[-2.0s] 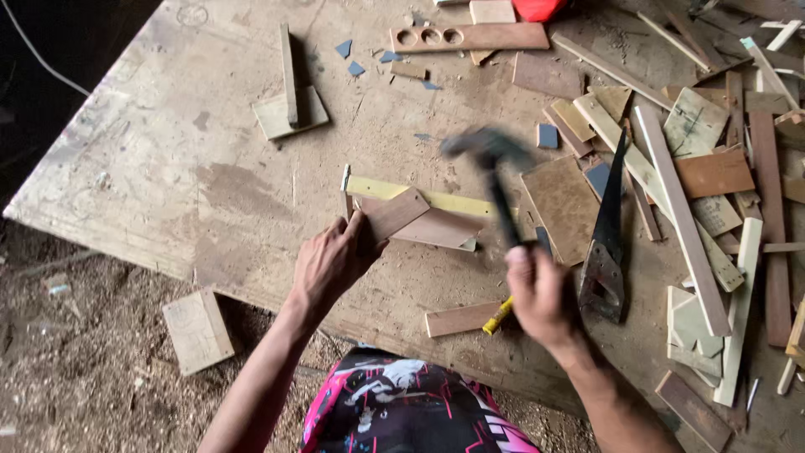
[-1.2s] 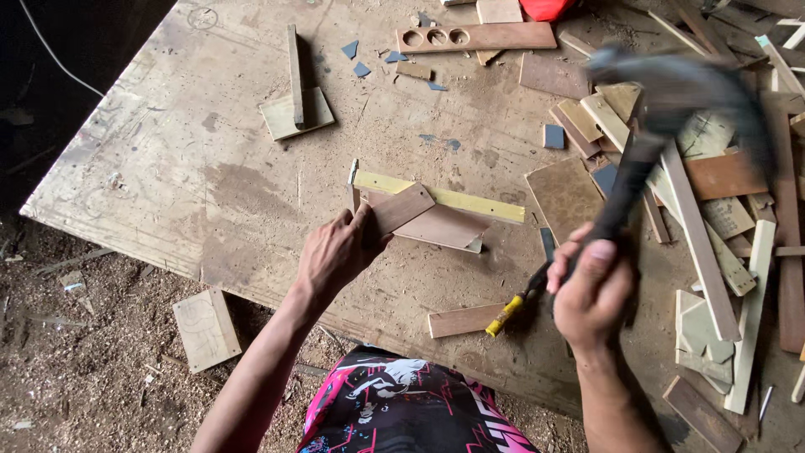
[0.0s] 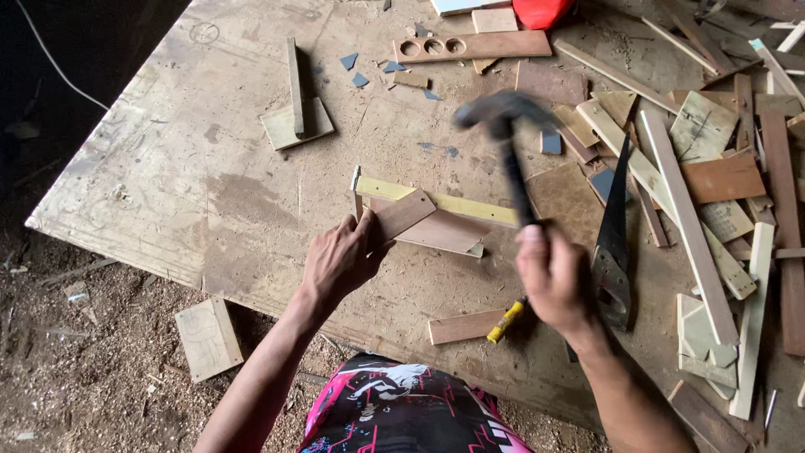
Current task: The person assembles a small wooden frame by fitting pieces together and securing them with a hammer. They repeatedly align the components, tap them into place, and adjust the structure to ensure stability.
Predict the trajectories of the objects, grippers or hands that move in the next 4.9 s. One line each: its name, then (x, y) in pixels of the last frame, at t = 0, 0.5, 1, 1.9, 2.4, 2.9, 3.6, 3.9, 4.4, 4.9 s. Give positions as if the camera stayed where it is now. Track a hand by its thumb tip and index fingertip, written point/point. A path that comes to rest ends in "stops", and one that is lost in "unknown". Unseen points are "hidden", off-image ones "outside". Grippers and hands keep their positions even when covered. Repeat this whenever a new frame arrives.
claw hammer with black handle: (516, 179) (466, 228) (468, 229) (557, 261) (553, 272) (497, 282) (472, 260) (462, 247) (467, 243) (468, 239)
small wooden frame with plywood panel: (431, 219) (434, 220) (433, 219) (420, 218) (434, 206) (359, 165) (388, 200) (352, 160) (350, 188) (349, 175)
left hand: (391, 244)/(362, 206) (392, 243)/(366, 205) (397, 242)/(366, 206) (369, 203)/(361, 207) (366, 224)/(369, 211) (321, 230)/(315, 225) (357, 253)/(352, 242) (366, 231)/(349, 224) (360, 256)/(367, 251) (363, 264)/(352, 239)
right hand: (527, 230)/(519, 248) (492, 256)/(497, 269) (490, 258)/(492, 272) (560, 292)/(542, 305) (550, 290)/(534, 304) (496, 301)/(491, 318) (474, 286)/(483, 286) (469, 265)/(482, 259) (471, 258)/(482, 256) (466, 270)/(481, 257)

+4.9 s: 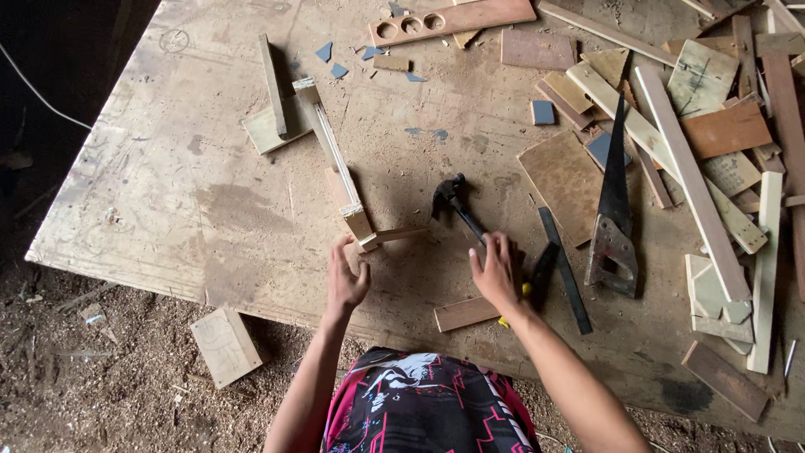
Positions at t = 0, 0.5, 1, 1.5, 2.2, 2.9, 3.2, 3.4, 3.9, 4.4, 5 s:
claw hammer with black handle: (469, 221) (491, 226) stops
small wooden frame with plywood panel: (337, 167) (337, 167) (337, 167) (341, 170) (350, 177) (354, 191) (353, 184) (352, 185) (355, 186) (357, 189) (348, 176)
short flat brown wooden slat: (467, 312) (466, 312) (517, 264) (494, 314) (448, 298) (450, 241) (448, 214) (437, 198) (439, 205) (442, 206) (433, 231)
left hand: (362, 258)/(348, 235) (376, 282)/(355, 265) (420, 306)/(411, 294) (387, 214)/(352, 212) (334, 221)/(328, 211) (334, 237)/(291, 207) (338, 257)/(320, 244) (319, 254)/(314, 246) (325, 256)/(297, 232) (443, 170)/(392, 140) (408, 155)/(409, 137)
right hand: (470, 254)/(484, 239) (469, 329)/(471, 295) (530, 261)/(505, 253) (477, 337)/(480, 330) (442, 321)/(447, 309) (445, 251)/(445, 258) (442, 219)/(440, 214) (436, 212)/(438, 211) (431, 214)/(434, 219) (429, 219)/(429, 195) (415, 242)/(423, 222)

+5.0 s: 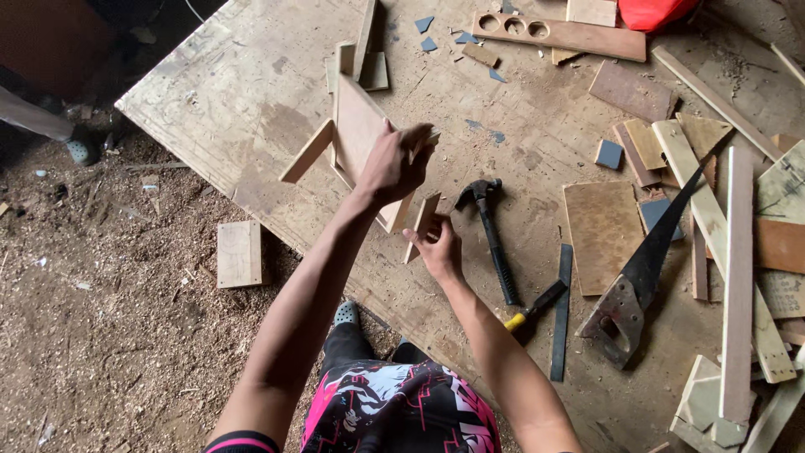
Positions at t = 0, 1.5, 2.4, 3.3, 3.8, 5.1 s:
small wooden frame with plywood panel: (362, 141) (373, 154) (365, 148) (424, 153) (426, 174) (416, 187)
short flat brown wooden slat: (421, 226) (401, 218) (389, 217) (371, 228) (382, 238) (374, 265)
left hand: (426, 145)/(435, 128) (386, 221)/(389, 215) (399, 212)/(351, 172) (352, 166)/(353, 164) (382, 228)/(381, 188) (302, 204)/(313, 194)
right hand: (407, 233)/(426, 219) (400, 234)/(416, 213) (409, 214)/(404, 202) (387, 232)/(401, 231) (417, 226)/(422, 225) (427, 245)/(429, 242)

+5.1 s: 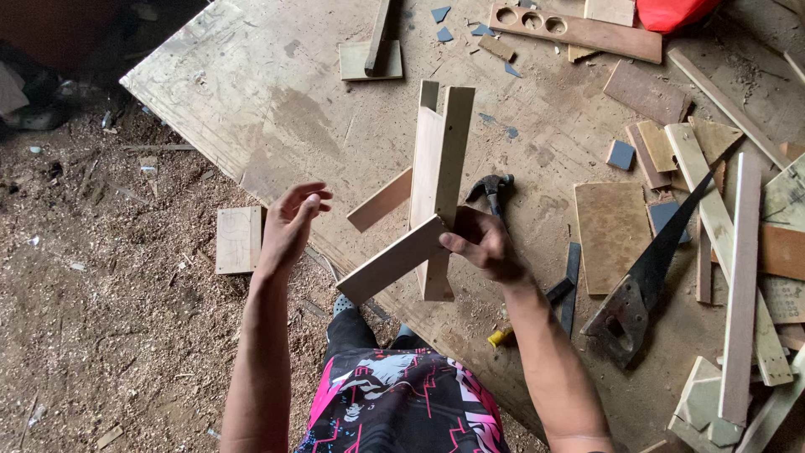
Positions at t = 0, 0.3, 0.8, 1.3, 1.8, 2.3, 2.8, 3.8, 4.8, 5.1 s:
small wooden frame with plywood panel: (438, 182) (442, 194) (447, 195) (448, 194) (449, 198) (453, 199) (448, 193) (442, 185) stops
short flat brown wooden slat: (392, 260) (400, 248) (413, 242) (409, 253) (439, 225) (442, 226) (442, 220) (436, 216) (415, 246) (418, 246)
left hand: (317, 197)/(326, 187) (332, 226)/(338, 222) (347, 240)/(355, 246) (443, 236)/(449, 214) (447, 260)/(449, 221) (443, 269)/(448, 219) (439, 269)/(445, 218) (434, 262)/(441, 206) (448, 220)/(443, 208) (453, 212)/(448, 202)
right hand: (447, 241)/(448, 238) (449, 223)/(446, 221) (459, 214)/(451, 211) (458, 217)/(451, 218) (465, 219)/(456, 230) (560, 237)/(563, 240) (514, 194)/(510, 195) (446, 207)/(444, 202) (451, 201)/(449, 198) (448, 203)/(453, 200)

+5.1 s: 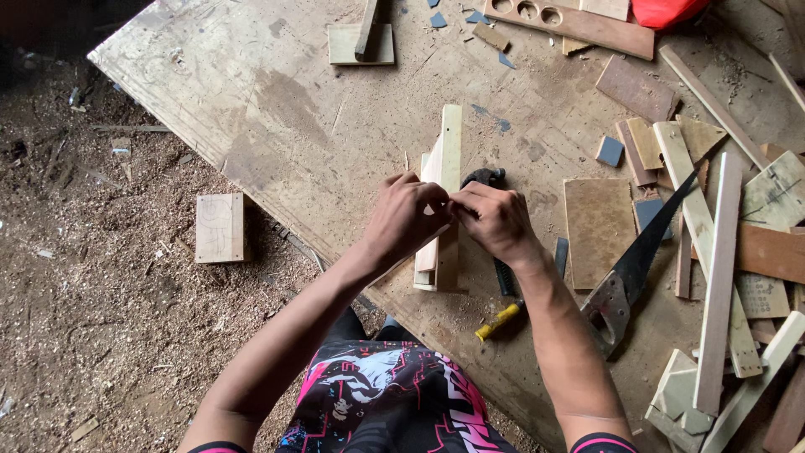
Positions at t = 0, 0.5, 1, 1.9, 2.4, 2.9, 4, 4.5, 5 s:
small wooden frame with plywood panel: (443, 182) (444, 181) (446, 181) (449, 183) (445, 185) (462, 214) (440, 220) (432, 204) (427, 206)
short flat brown wooden slat: (413, 245) (410, 248) (409, 249) (405, 247) (405, 250) (429, 216) (382, 202) (382, 230) (391, 242)
left hand: (451, 212)/(446, 201) (448, 219)/(444, 195) (451, 225)/(451, 200) (448, 218)/(451, 205) (446, 215)/(449, 209) (391, 225)/(389, 229) (378, 239)/(356, 219) (368, 268)/(354, 240) (373, 274)/(361, 245)
right hand: (446, 203)/(450, 200) (450, 209)/(451, 199) (450, 209)/(452, 200) (456, 206)/(457, 201) (478, 199)/(474, 195) (493, 238)/(490, 225) (429, 254)/(434, 244) (433, 245)/(444, 239) (434, 231)/(431, 232)

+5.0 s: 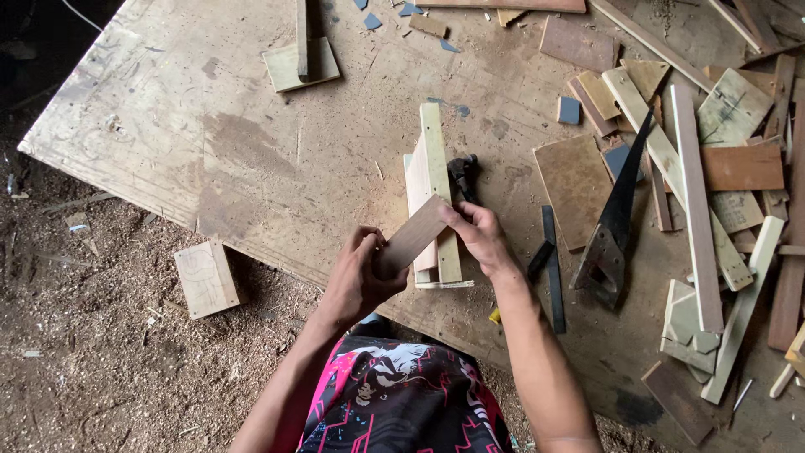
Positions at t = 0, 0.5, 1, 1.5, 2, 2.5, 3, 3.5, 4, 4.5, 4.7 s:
small wooden frame with plywood panel: (430, 191) (430, 190) (428, 143) (427, 168) (427, 169) (425, 167) (422, 160) (426, 160) (427, 159) (416, 155) (420, 154)
short flat brown wooden slat: (413, 237) (410, 244) (385, 231) (386, 245) (387, 248) (396, 248) (412, 246) (410, 246) (404, 245) (380, 243) (383, 242)
left hand: (402, 272)/(382, 247) (384, 253)/(380, 243) (307, 246)/(317, 256) (355, 264)/(340, 266) (354, 254)/(348, 255) (376, 256)/(364, 262) (392, 251)/(385, 262) (391, 249)/(385, 260) (396, 252)/(381, 260) (402, 272)/(411, 256) (405, 276)/(417, 259)
right hand: (447, 214)/(440, 214) (439, 204)/(433, 207) (428, 218)/(434, 204) (418, 252)/(424, 243) (416, 253)/(421, 242) (417, 252)/(423, 239) (416, 252)/(416, 239) (421, 254)/(420, 242) (421, 251)/(418, 244) (418, 250)/(414, 239) (416, 249)/(413, 240)

